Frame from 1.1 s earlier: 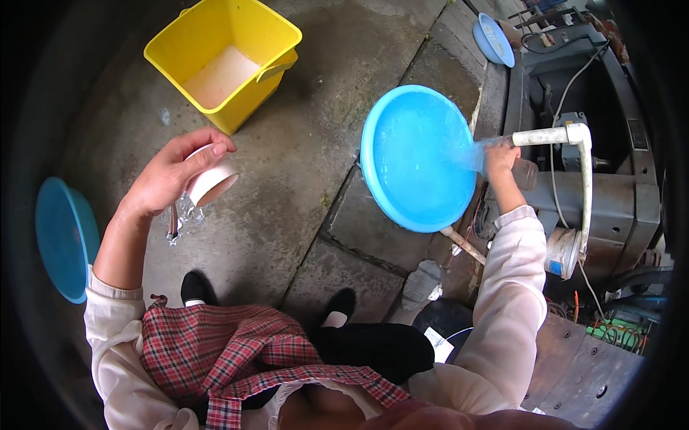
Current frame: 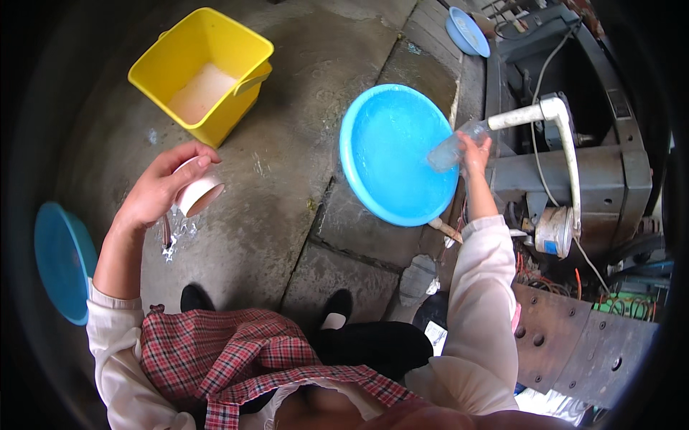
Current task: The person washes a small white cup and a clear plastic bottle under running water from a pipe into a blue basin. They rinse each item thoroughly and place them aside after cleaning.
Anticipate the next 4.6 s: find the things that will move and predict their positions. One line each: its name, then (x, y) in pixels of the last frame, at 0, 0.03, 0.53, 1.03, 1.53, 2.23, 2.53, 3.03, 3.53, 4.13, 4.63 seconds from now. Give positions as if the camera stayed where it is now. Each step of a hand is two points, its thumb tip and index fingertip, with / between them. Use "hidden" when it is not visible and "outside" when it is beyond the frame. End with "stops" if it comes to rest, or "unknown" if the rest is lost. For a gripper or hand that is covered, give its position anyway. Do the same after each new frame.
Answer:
small white cup: (198, 190) (198, 194) (186, 196) (191, 194) (189, 198) (201, 189) (232, 148) (208, 116) (458, 167) (571, 115) outside
clear plastic bottle: (458, 147) (458, 149) (465, 157) (466, 144) (447, 133) (451, 146) (450, 144) (449, 144) (535, 169) hidden (545, 374)
yellow square bucket: (205, 75) (205, 75) (205, 75) (205, 75) (205, 75) (205, 75) (195, 74) (139, 26) stops
left hand: (205, 160)/(214, 165) (204, 160)/(213, 165) (194, 164)/(204, 168) (200, 161)/(207, 170) (199, 169)/(205, 176) (212, 164)/(217, 167) (236, 120)/(230, 119) (212, 95)/(220, 102) (482, 177)/(462, 163) (583, 135)/(569, 120) outside
right hand: (459, 132)/(476, 128) (461, 132)/(478, 127) (455, 157)/(465, 135) (455, 142)/(465, 121) (453, 118)/(466, 114) (453, 136)/(474, 131) (450, 135)/(469, 132) (445, 137)/(465, 131) (537, 204)/(542, 151) unknown

